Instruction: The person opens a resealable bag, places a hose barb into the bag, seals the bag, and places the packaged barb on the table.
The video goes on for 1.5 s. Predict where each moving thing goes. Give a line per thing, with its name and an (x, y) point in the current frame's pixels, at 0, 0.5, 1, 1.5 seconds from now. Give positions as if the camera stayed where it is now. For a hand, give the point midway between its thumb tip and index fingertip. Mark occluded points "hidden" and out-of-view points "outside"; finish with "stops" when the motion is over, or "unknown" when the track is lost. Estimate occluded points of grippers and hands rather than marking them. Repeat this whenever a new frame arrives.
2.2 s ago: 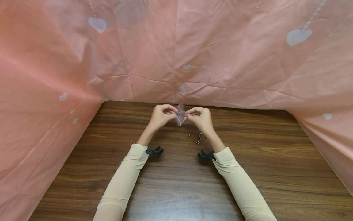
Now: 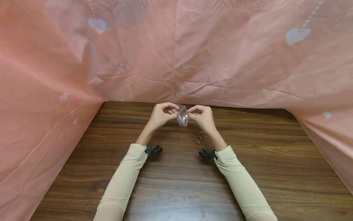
left hand: (181, 112) (188, 113) (190, 119) (187, 119)

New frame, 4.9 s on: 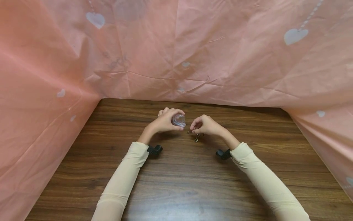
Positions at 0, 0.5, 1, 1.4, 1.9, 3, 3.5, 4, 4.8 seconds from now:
small metal hose barb: hidden hidden (204, 135) (204, 135) (204, 135) (206, 136) (206, 134) (205, 129) (199, 118)
right hand: (196, 131) (205, 132) (207, 134) (207, 134) (207, 135) (211, 137) (211, 135) (209, 130) (204, 120)

